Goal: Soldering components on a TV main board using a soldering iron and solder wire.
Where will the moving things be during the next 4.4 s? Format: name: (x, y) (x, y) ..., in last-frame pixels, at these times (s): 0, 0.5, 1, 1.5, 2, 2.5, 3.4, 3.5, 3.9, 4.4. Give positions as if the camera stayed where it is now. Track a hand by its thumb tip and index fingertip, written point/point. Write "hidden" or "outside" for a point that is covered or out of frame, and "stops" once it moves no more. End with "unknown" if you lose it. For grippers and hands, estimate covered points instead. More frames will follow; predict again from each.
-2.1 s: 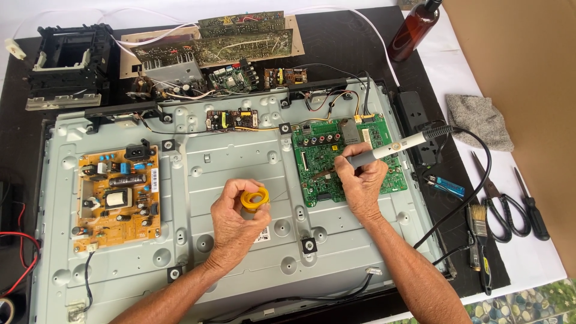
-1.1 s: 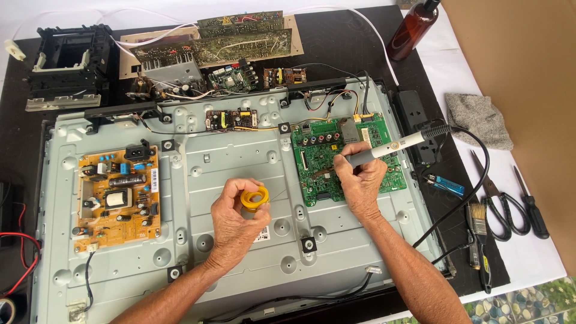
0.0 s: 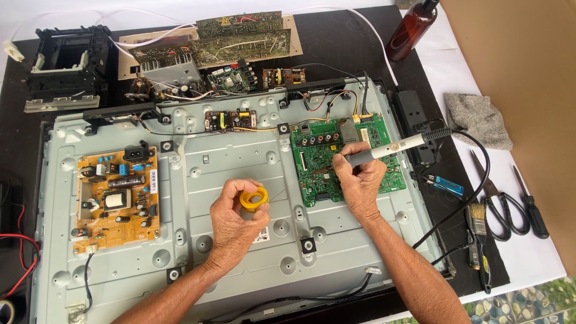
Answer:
white and grey soldering iron: (382, 151) (381, 151) (383, 151) (383, 151) (385, 152) (383, 154) (403, 122) (396, 126) (399, 121) (408, 125)
yellow solder wire spool: (254, 198) (253, 198) (252, 197) (251, 197) (249, 197) (249, 197) (258, 194) (258, 190) (272, 182) (268, 172)
left hand: (263, 210)/(255, 193) (263, 209)/(255, 192) (262, 209)/(254, 193) (261, 209)/(253, 192) (258, 209)/(252, 193) (258, 210)/(252, 194) (270, 205)/(256, 189) (270, 202)/(255, 186) (287, 190)/(267, 167) (282, 184)/(270, 158)
right hand: (337, 157)/(342, 161) (338, 157)/(342, 162) (339, 157)/(342, 162) (338, 156)/(341, 162) (337, 153)/(343, 160) (334, 157)/(338, 159) (368, 119)/(359, 121) (361, 124)/(357, 124) (375, 115)/(368, 117) (379, 121)/(371, 124)

